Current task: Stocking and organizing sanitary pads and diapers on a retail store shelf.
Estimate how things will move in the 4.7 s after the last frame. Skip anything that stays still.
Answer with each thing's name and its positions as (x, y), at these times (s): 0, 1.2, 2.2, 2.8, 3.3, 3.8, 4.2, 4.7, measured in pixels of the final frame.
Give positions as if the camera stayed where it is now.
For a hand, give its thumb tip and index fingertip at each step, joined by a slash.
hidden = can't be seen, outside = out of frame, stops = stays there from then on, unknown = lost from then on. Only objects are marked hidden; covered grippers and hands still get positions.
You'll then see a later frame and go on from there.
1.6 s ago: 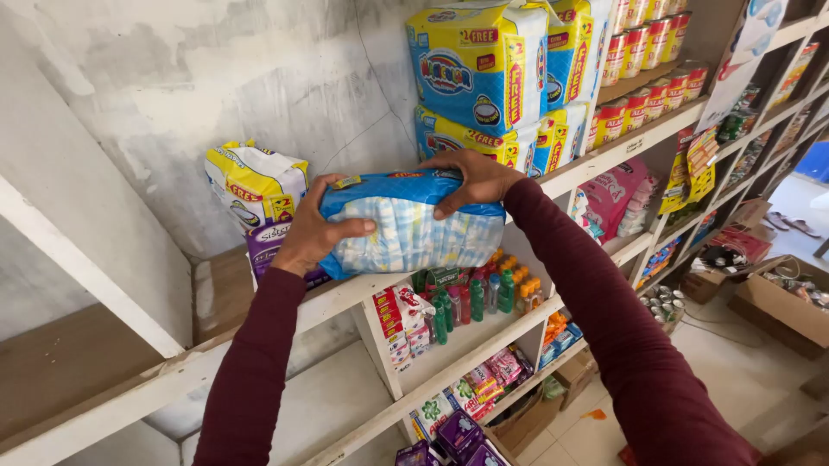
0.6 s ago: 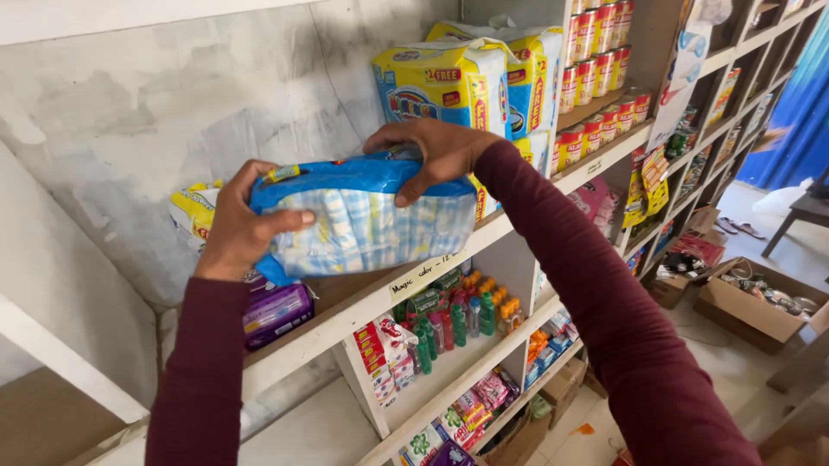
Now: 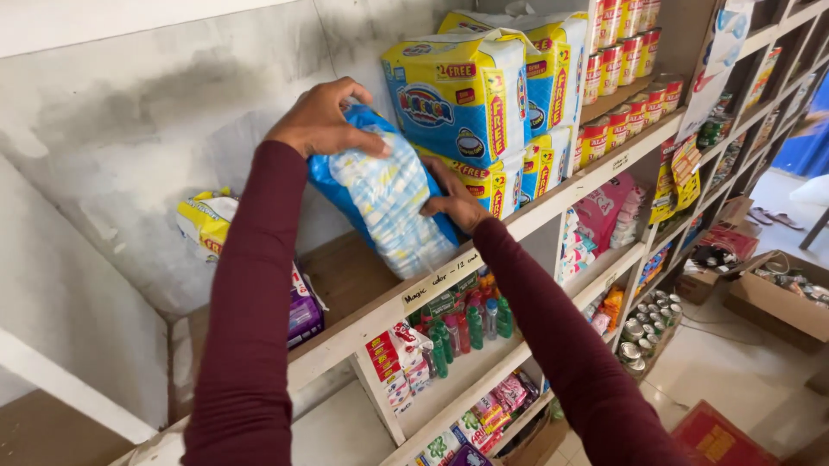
blue and clear diaper pack: (382, 192) (369, 183) (380, 174) (379, 168) (385, 161) (378, 166) (381, 167) (378, 157)
white, yellow and purple diaper pack: (207, 227) (207, 227) (207, 227) (207, 227) (207, 227) (207, 227) (224, 239) (237, 229)
purple Sisters pad pack: (301, 311) (301, 311) (301, 311) (301, 311) (301, 311) (266, 308) stops
left hand: (382, 154)/(367, 101) (392, 206)/(322, 172) (360, 129)/(332, 143) (331, 127)/(316, 134) (341, 163)/(328, 176) (274, 331)/(220, 287) (240, 264)/(164, 217) (237, 270)/(187, 211)
right hand: (425, 214)/(413, 158) (403, 205)/(402, 165) (390, 250)/(426, 198) (399, 242)/(423, 207) (400, 240)/(426, 203) (396, 240)/(422, 203) (400, 235)/(423, 204) (241, 257)/(298, 184)

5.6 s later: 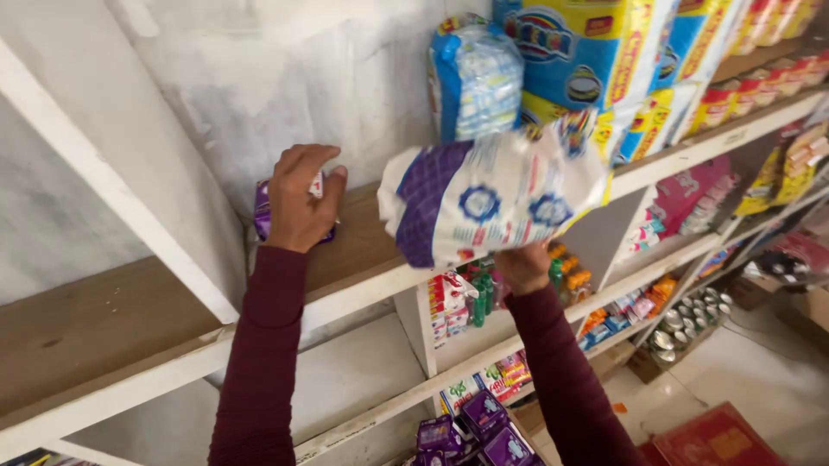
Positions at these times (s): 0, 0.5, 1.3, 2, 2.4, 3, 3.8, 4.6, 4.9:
white, yellow and purple diaper pack: (492, 194) (516, 269) (418, 204) (413, 209) (421, 194) (476, 177) outside outside outside
purple Sisters pad pack: (275, 210) (295, 202) stops
left hand: (340, 176)/(337, 156) (483, 316)/(508, 241) (439, 233)/(416, 196) (425, 178)/(403, 198) (411, 212)/(384, 151) (443, 148)/(441, 154) outside outside outside
right hand: (517, 242)/(519, 198) (517, 291)/(568, 227) (454, 221)/(450, 197) (435, 209)/(438, 169) (440, 175)/(444, 172) (492, 85)/(483, 114) (613, 63)/outside (612, 58)/outside (613, 62)/outside

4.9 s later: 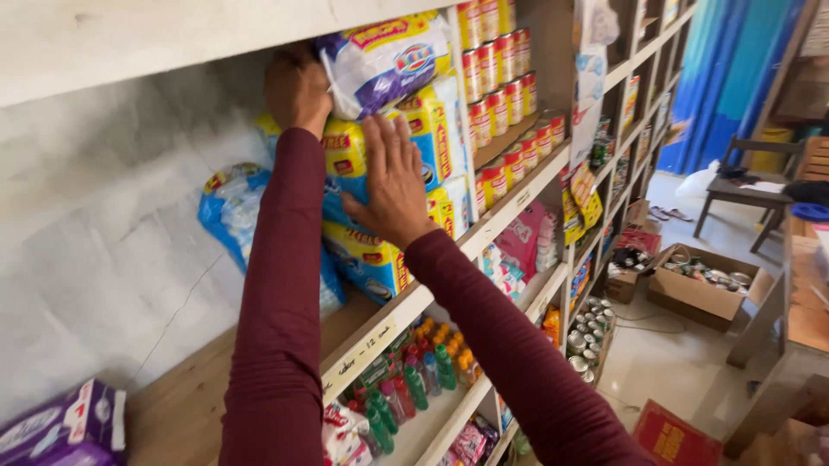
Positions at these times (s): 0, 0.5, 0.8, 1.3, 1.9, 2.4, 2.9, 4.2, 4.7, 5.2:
white, yellow and purple diaper pack: (386, 60) (352, 90) hidden hidden hidden hidden hidden hidden hidden hidden
purple Sisters pad pack: (65, 430) (65, 430) (73, 465) (70, 428) (195, 335) (199, 377) (186, 378) (148, 416) (32, 443) outside
left hand: (301, 42)/(302, 53) (243, 221)/(209, 185) (56, 406)/outside (74, 450)/outside (122, 386)/(133, 354) (139, 446)/(123, 431) outside/(111, 449) outside/(77, 465) outside outside
right hand: (346, 196)/(371, 118) (341, 197)/(363, 118) (340, 202)/(358, 122) (351, 276)/(368, 227) (198, 453)/(221, 353) (168, 438)/(212, 350) (189, 418)/(212, 323) (177, 426)/(181, 389) (96, 433)/(109, 407) (80, 425)/(83, 413)

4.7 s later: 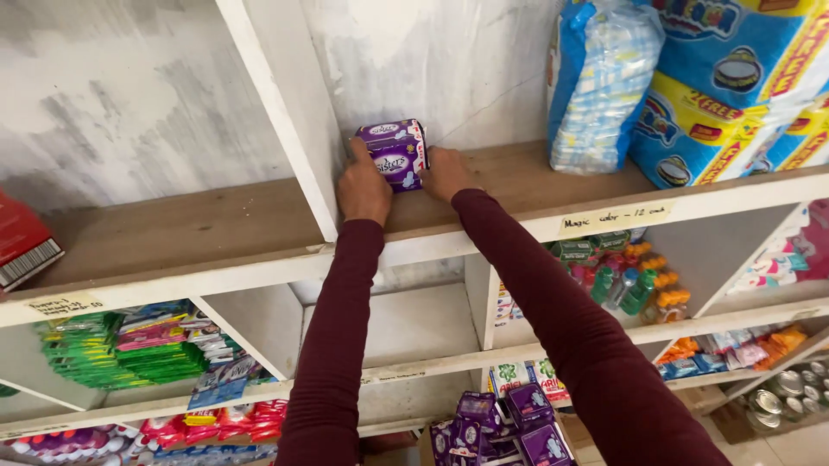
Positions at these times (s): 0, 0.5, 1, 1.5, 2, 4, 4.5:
purple Sisters pad pack: (391, 155) (374, 142) stops
left hand: (376, 176)/(357, 143) (391, 182)/(371, 160) (384, 179)/(377, 166) (413, 178)/(411, 159) (516, 378)/(522, 358) outside (546, 403)/(538, 385)
right hand: (420, 171)/(431, 160) (407, 163)/(410, 157) (413, 160)/(416, 152) (425, 193)/(417, 175) (553, 385)/(547, 367) unknown

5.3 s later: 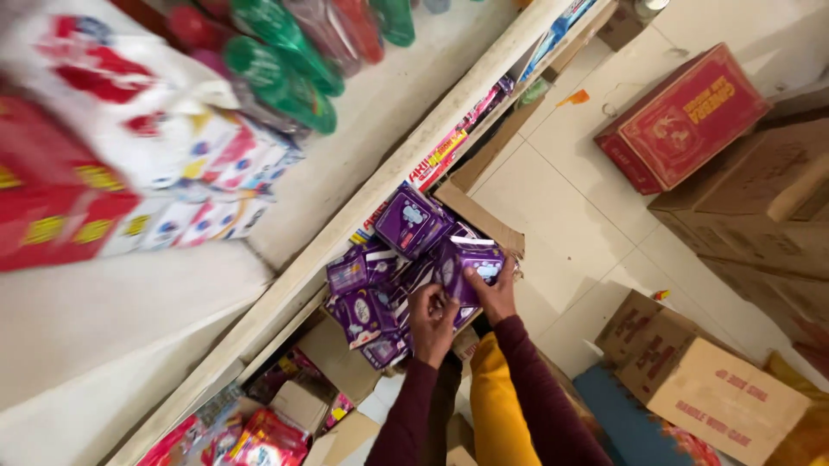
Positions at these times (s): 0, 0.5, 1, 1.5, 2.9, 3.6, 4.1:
purple Sisters pad pack: (470, 269) (439, 304) (413, 308) (381, 332) (323, 422) (297, 463) outside
left hand: (452, 296)/(442, 289) (435, 365)/(379, 301) (320, 363)/(347, 362) outside outside outside outside
right hand: (468, 267)/(494, 247) (452, 324)/(455, 288) (428, 344)/(382, 343) (390, 356)/(330, 367) outside outside outside

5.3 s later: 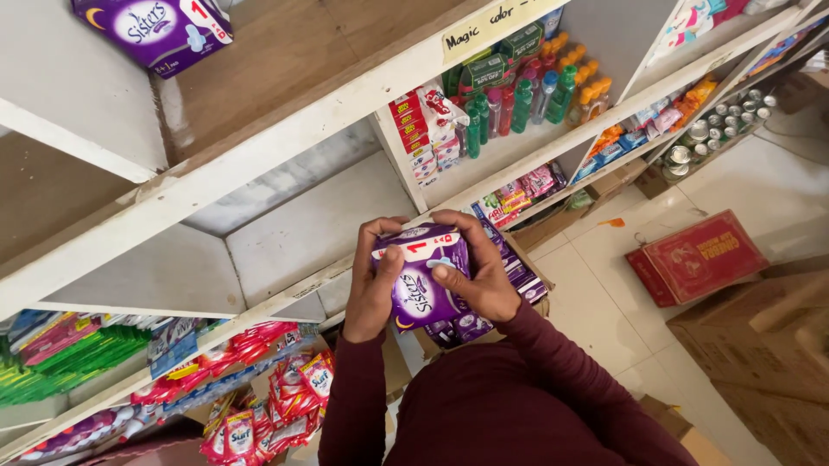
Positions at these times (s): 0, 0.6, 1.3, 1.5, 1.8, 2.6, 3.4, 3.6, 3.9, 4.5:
purple Sisters pad pack: (422, 276) (438, 237) (325, 154) (269, 60) (281, 19) outside outside outside outside hidden
left hand: (403, 257)/(398, 227) (431, 257)/(392, 195) (298, 187)/(238, 127) (226, 74)/outside (242, 17)/outside (241, 22)/(222, 21) (247, 39)/(227, 25) (256, 47)/(232, 18) (257, 44)/(235, 12) (347, 131)/(349, 102)
right hand: (435, 270)/(438, 218) (483, 204)/(466, 190) (374, 176)/(390, 116) (329, 84)/(339, 48) (327, 32)/(329, 5) outside outside outside (316, 2)/outside (377, 143)/(368, 121)

